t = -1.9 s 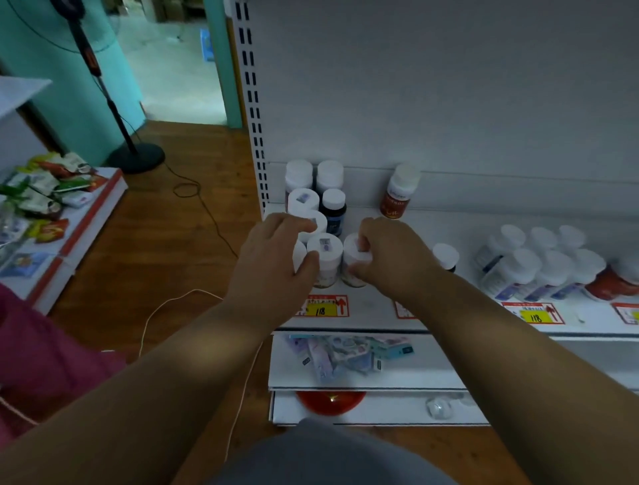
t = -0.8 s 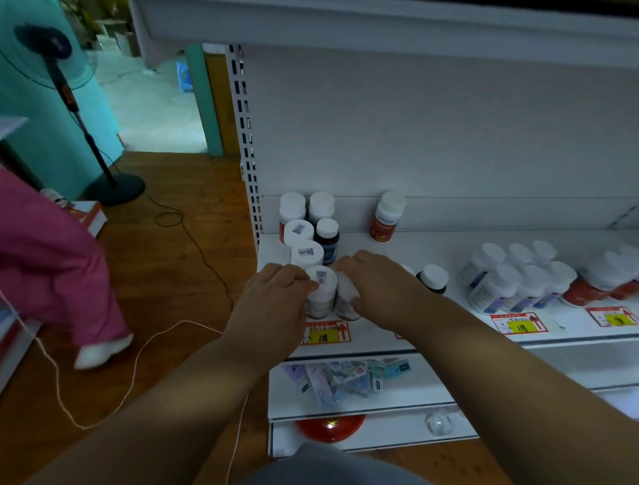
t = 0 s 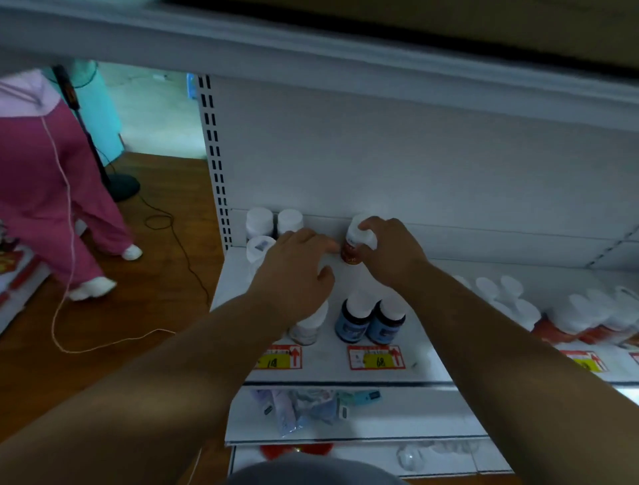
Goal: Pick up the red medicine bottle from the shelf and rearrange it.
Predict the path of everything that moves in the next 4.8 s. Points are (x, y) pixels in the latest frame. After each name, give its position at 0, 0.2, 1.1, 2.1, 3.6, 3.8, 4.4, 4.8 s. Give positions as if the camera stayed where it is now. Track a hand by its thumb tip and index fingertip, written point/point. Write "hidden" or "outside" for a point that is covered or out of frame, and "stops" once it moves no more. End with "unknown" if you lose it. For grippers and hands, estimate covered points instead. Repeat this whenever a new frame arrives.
red-label medicine bottle: (355, 240) (355, 240) (454, 307) outside (546, 284) stops
left hand: (327, 265)/(335, 244) (339, 256)/(343, 237) (428, 277)/(437, 300) outside (575, 264)/(560, 254) (558, 277)/(551, 255) (444, 299)/(443, 270) (344, 336)/(337, 308)
right hand: (358, 245)/(361, 228) (358, 236)/(361, 222) (470, 254)/(468, 267) outside (562, 282)/(563, 274) (571, 270)/(565, 258) (480, 284)/(478, 260) (375, 300)/(373, 279)

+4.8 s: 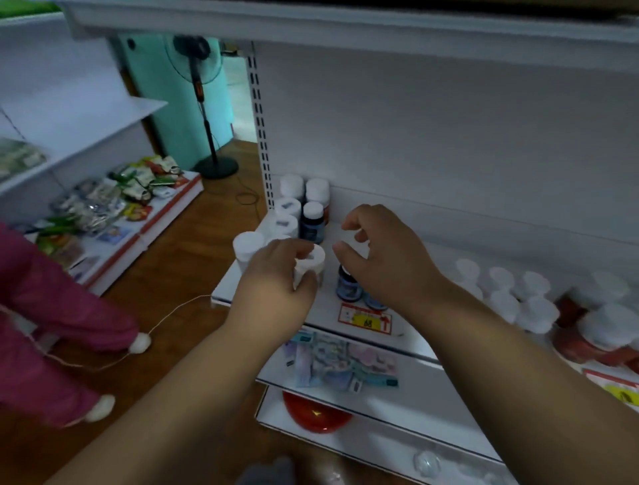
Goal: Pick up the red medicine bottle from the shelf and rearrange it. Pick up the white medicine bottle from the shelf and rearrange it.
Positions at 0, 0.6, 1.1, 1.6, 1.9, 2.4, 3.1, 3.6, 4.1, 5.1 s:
white jar with gold-trimmed label: (284, 229) (276, 227) (269, 197) (239, 188) (241, 194) (251, 193) (260, 221) (261, 226) stops
white medicine bottle with blue logo: (288, 209) (288, 209) (288, 209) (288, 209) (288, 209) (288, 209) (288, 209) (288, 209) (286, 211) (259, 187)
left hand: (308, 272)/(309, 249) (244, 217)/(251, 197) (228, 192)/(235, 173) (196, 179)/(229, 177) (201, 181)/(230, 185) (203, 183)/(227, 182) (218, 200)/(230, 202) (227, 203)/(242, 207) (255, 205)/(257, 198) (233, 193)/(257, 169)
right hand: (335, 244)/(341, 228) (268, 214)/(285, 210) (288, 166)/(290, 175) (219, 128)/(255, 166) (232, 136)/(254, 168) (255, 173)/(262, 172) (254, 228)/(261, 208) (272, 205)/(273, 206) (280, 214)/(285, 202) (276, 167)/(271, 164)

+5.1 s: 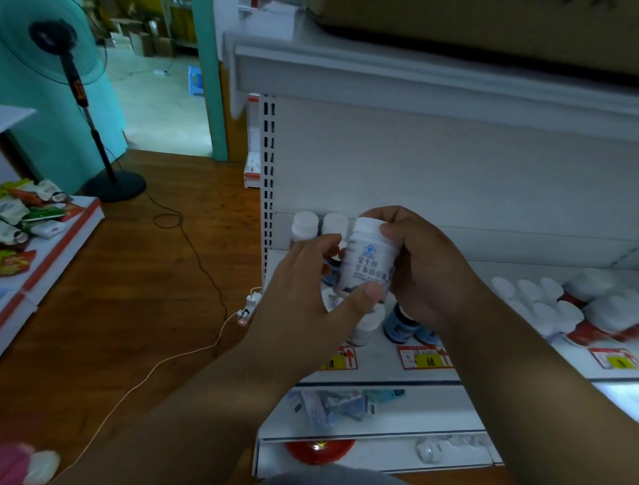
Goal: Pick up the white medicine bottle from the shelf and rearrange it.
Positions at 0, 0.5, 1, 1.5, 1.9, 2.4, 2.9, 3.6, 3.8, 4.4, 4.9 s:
white medicine bottle with blue logo: (367, 260) outside outside outside outside outside outside outside outside hidden hidden
left hand: (375, 285)/(347, 234) outside outside outside outside outside outside outside outside outside outside
right hand: (378, 232)/(361, 226) outside outside outside outside outside outside outside outside outside outside

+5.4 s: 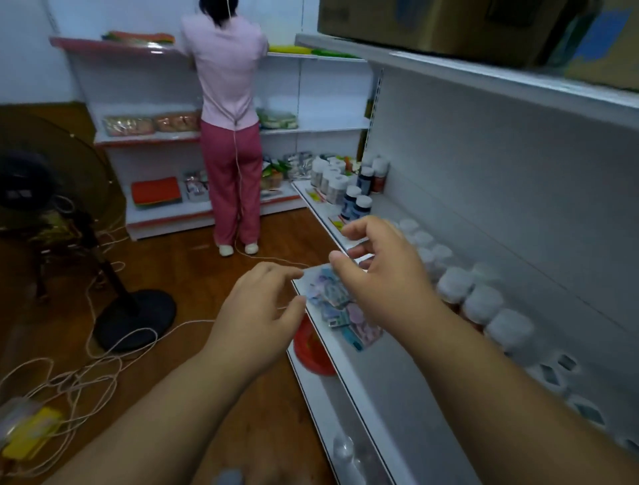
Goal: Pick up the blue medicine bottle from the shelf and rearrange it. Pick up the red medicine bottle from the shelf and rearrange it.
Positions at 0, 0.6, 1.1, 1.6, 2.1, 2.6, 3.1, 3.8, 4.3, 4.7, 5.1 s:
blue-label medicine bottle: (365, 180) (365, 180) (359, 183) (343, 145) (309, 139) (346, 166) (367, 216) (370, 222) stops
left hand: (306, 293)/(306, 267) (305, 173)/(310, 162) (325, 147)/(331, 141) (307, 118)/(321, 121) (283, 114)/(320, 130) (325, 159)/(354, 158) (340, 196)/(360, 173) (340, 187)/(355, 166) (328, 150)/(338, 136) (335, 150)/(347, 140) (335, 150)/(348, 141)
right hand: (330, 250)/(339, 232) (337, 147)/(341, 142) (360, 172)/(364, 168) (350, 129)/(352, 131) (315, 115)/(316, 121) (348, 146)/(356, 141) (365, 201)/(380, 195) (359, 172)/(372, 168) (346, 137)/(357, 134) (365, 162)/(378, 160) (370, 164)/(382, 161)

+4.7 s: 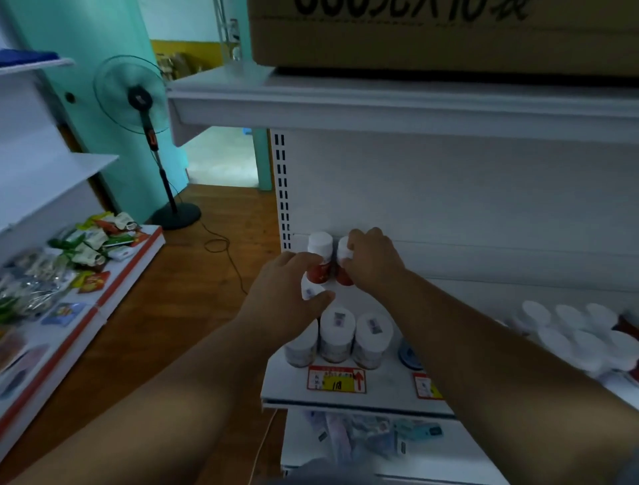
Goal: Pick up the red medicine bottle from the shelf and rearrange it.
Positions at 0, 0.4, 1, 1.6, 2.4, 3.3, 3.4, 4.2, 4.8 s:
red-label medicine bottle: (344, 262) (345, 258) (376, 267) (577, 334) outside outside outside hidden hidden
left hand: (332, 293)/(322, 256) (326, 290)/(318, 254) (366, 281)/(338, 235) (603, 360)/(529, 290) outside outside outside outside/(631, 286) (371, 296)/(360, 271)
right hand: (346, 260)/(352, 244) (347, 256)/(355, 239) (375, 237)/(386, 245) (596, 268)/(557, 277) outside outside outside outside (370, 266)/(368, 241)

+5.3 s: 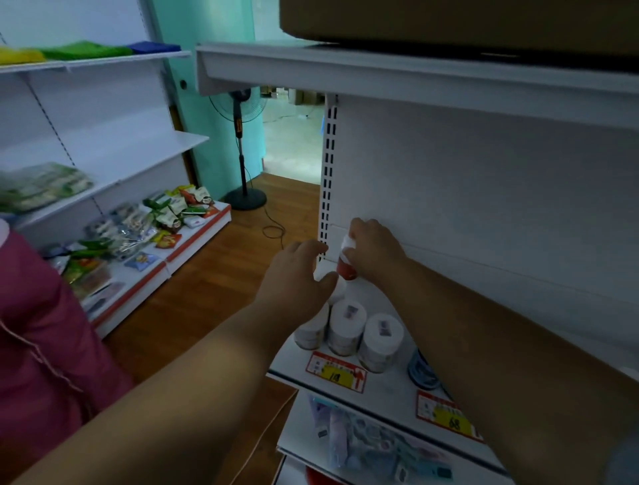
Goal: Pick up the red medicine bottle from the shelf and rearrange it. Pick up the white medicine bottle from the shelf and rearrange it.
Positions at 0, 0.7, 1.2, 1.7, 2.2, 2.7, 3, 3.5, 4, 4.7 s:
red-label medicine bottle: (348, 256) (459, 292) outside outside outside hidden hidden hidden hidden hidden
left hand: (336, 273)/(325, 242) (465, 313)/(458, 285) outside outside outside outside outside outside outside (367, 382)/(357, 332)
right hand: (348, 251)/(353, 237) (478, 229)/(483, 239) outside outside outside outside outside outside outside (406, 351)/(405, 324)

